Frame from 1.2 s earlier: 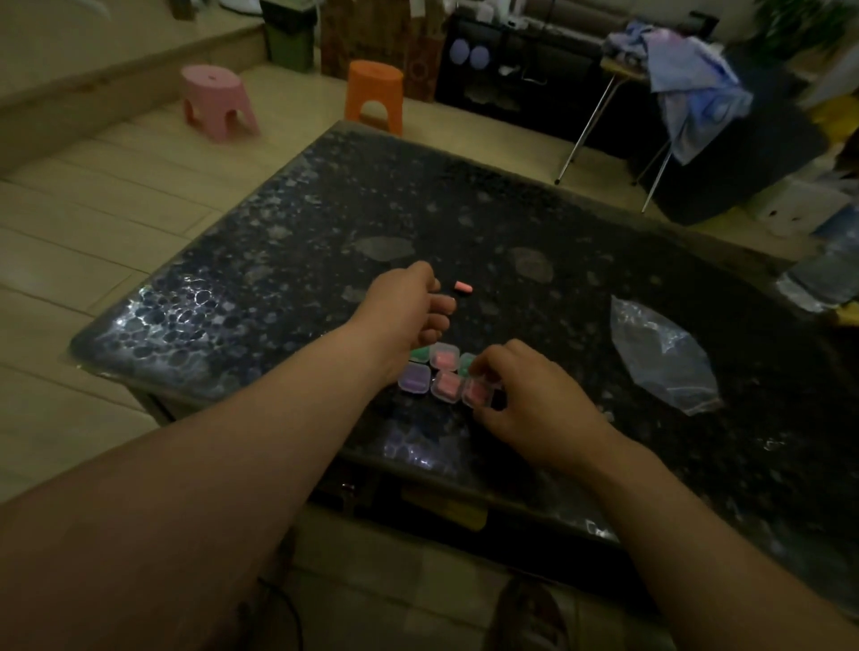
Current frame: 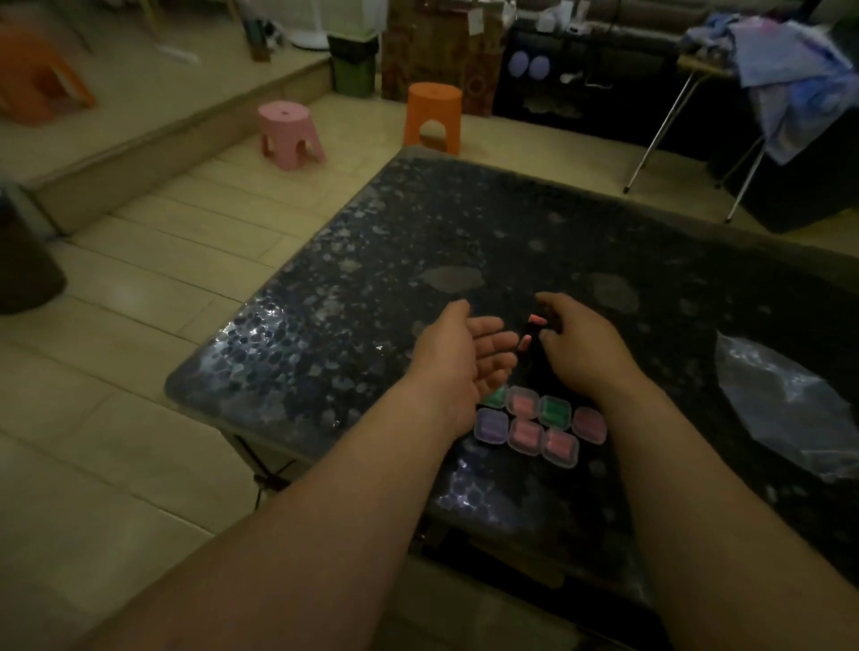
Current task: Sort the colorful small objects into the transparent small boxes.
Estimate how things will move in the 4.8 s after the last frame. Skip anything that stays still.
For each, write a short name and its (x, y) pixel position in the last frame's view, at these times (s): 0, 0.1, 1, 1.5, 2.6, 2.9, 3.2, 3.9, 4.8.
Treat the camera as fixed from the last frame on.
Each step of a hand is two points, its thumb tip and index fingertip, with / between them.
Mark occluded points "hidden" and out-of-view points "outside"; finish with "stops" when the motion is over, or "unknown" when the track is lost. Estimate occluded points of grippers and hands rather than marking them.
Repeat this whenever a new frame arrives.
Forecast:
pink foam earplug: (537, 319) (537, 319) (537, 319) (537, 319) (537, 319) (537, 319) (537, 319) (537, 319) (612, 334)
pink foam earplug: (525, 342) (525, 342) (525, 342) (525, 342) (525, 342) (526, 321) (528, 297) (487, 325) (555, 338)
small clear hinged box: hidden hidden (636, 363) (526, 325) (481, 309) (477, 322) (488, 325) (488, 319) (558, 331)
left hand: (461, 309)/(503, 330) (461, 313)/(500, 332) (552, 334)/(565, 347) (536, 328)/(527, 324) (479, 294)/(498, 317) (473, 301)/(486, 325) (483, 311)/(505, 330) (490, 313)/(506, 324) (560, 335)/(582, 341)
right hand: (547, 332)/(542, 294) (548, 330)/(537, 296) (619, 368)/(632, 347) (525, 321)/(521, 316) (566, 293)/(552, 283) (521, 342)/(525, 331) (523, 295)/(530, 291) (565, 303)/(559, 289) (616, 324)/(621, 321)

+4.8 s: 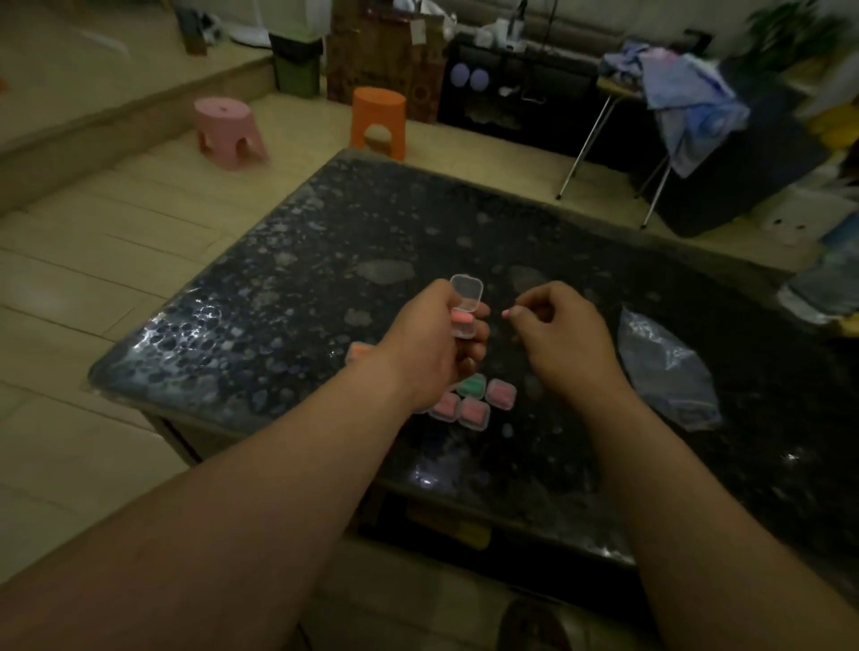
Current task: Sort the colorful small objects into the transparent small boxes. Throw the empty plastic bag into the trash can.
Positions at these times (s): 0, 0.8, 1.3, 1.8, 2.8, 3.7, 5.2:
pink foam earplug: (509, 313) (478, 345) (480, 350) hidden hidden hidden hidden
pink foam earplug: (462, 317) (478, 336) (481, 341) hidden hidden hidden hidden
small clear hinged box: (463, 310) (482, 329) (483, 333) (483, 334) (526, 416) (506, 421) hidden
empty clear plastic bag: (668, 372) (668, 372) (668, 372) (668, 372) (668, 372) (668, 372) outside
left hand: (465, 314)/(483, 318) (483, 323)/(495, 340) (476, 300)/(514, 329) (468, 305)/(490, 339) (447, 279)/(466, 304) (516, 316)/(535, 344) outside
right hand: (512, 304)/(516, 302) (486, 344)/(484, 344) (473, 367)/(507, 292) (487, 353)/(487, 334) (518, 416)/(526, 404) (517, 398)/(524, 395) outside

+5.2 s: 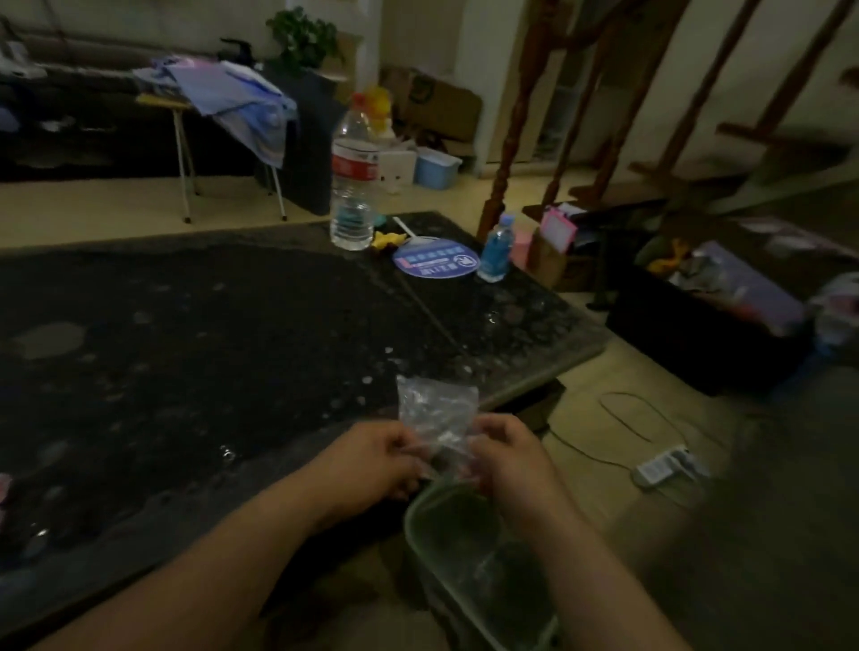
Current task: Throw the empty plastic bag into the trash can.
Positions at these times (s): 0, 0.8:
empty clear plastic bag: (438, 419) (491, 520)
right hand: (466, 439)/(466, 424) (500, 538)/(494, 547)

